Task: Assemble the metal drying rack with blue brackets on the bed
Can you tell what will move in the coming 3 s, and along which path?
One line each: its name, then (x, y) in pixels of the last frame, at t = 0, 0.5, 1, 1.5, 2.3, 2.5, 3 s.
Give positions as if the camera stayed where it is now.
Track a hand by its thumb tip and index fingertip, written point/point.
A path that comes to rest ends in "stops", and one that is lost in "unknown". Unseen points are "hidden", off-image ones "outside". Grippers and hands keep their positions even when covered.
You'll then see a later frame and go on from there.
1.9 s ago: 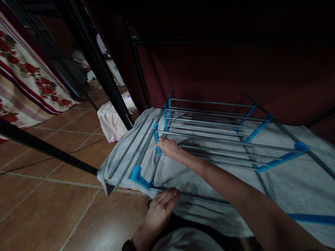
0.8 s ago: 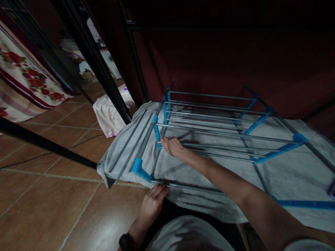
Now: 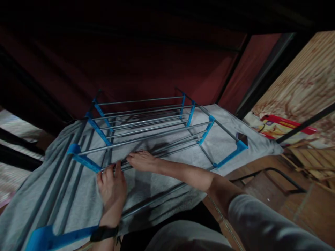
thin silver metal rod: (158, 151) (161, 151) (159, 152) (157, 152) (164, 168) (165, 168) (167, 166)
left hand: (122, 173)/(121, 162) (119, 170)/(120, 165) (121, 167)/(117, 165) (119, 165)/(114, 167) (135, 179)/(132, 179) (136, 179)/(133, 178) (138, 181)/(138, 178)
right hand: (132, 162)/(130, 163) (147, 156)/(145, 156) (187, 137)/(186, 137) (185, 138)/(185, 139) (194, 160)/(192, 159) stops

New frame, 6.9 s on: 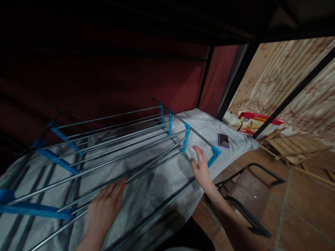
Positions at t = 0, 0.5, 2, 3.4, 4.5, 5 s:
thin silver metal rod: (139, 174) (139, 171) (139, 169) (133, 170) (136, 170) (137, 169)
left hand: (124, 188)/(125, 179) (124, 185)/(126, 176) (123, 181)/(126, 173) (123, 178)/(128, 169) (120, 183)/(127, 170) (103, 222)/(111, 201)
right hand: (193, 160)/(193, 148) (188, 145)/(188, 136) (187, 145)/(185, 137) (187, 146)/(186, 138) (138, 173)/(129, 170) (135, 171)/(128, 171)

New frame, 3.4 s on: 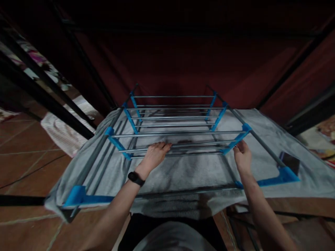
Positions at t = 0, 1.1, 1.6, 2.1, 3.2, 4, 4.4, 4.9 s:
left hand: (167, 149)/(171, 145) (164, 152)/(171, 145) (150, 174)/(157, 162) (119, 227)/(124, 231) (123, 154)/(123, 143) (123, 150)/(125, 145) stops
right hand: (234, 147)/(235, 139) (179, 152)/(172, 146) (177, 149)/(171, 146) (166, 152)/(159, 148) (124, 154)/(123, 151) (118, 153)/(122, 148) (118, 152)/(122, 148) (118, 150)/(125, 148)

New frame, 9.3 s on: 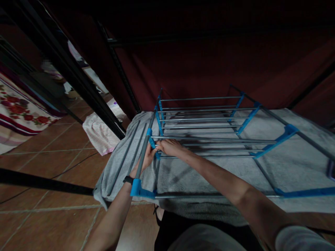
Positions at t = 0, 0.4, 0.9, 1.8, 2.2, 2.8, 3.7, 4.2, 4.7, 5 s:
metal rack with blue brackets: (205, 140) (203, 140) (197, 136) (198, 132) stops
thin silver metal rod: (209, 144) (208, 144) (202, 146) stops
right hand: (156, 148)/(156, 146) (155, 148)/(157, 147) (169, 147)/(168, 146) (186, 145)/(182, 145) (186, 145)/(183, 145) (186, 145)/(183, 145) (215, 152)/(209, 143) (229, 136)/(225, 139) (264, 153)/(259, 148) (276, 150)/(281, 142)

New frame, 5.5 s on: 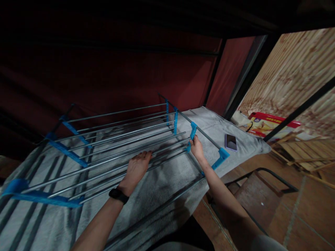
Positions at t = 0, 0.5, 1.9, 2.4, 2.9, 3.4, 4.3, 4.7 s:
metal rack with blue brackets: (139, 148) (139, 149) (144, 153) (145, 153) (140, 149) stops
left hand: (150, 158)/(152, 155) (151, 157)/(152, 154) (149, 161)/(147, 160) (149, 162)/(148, 159) (139, 157)/(144, 149) (150, 149)/(154, 145) (152, 147)/(155, 142) (152, 147)/(155, 141)

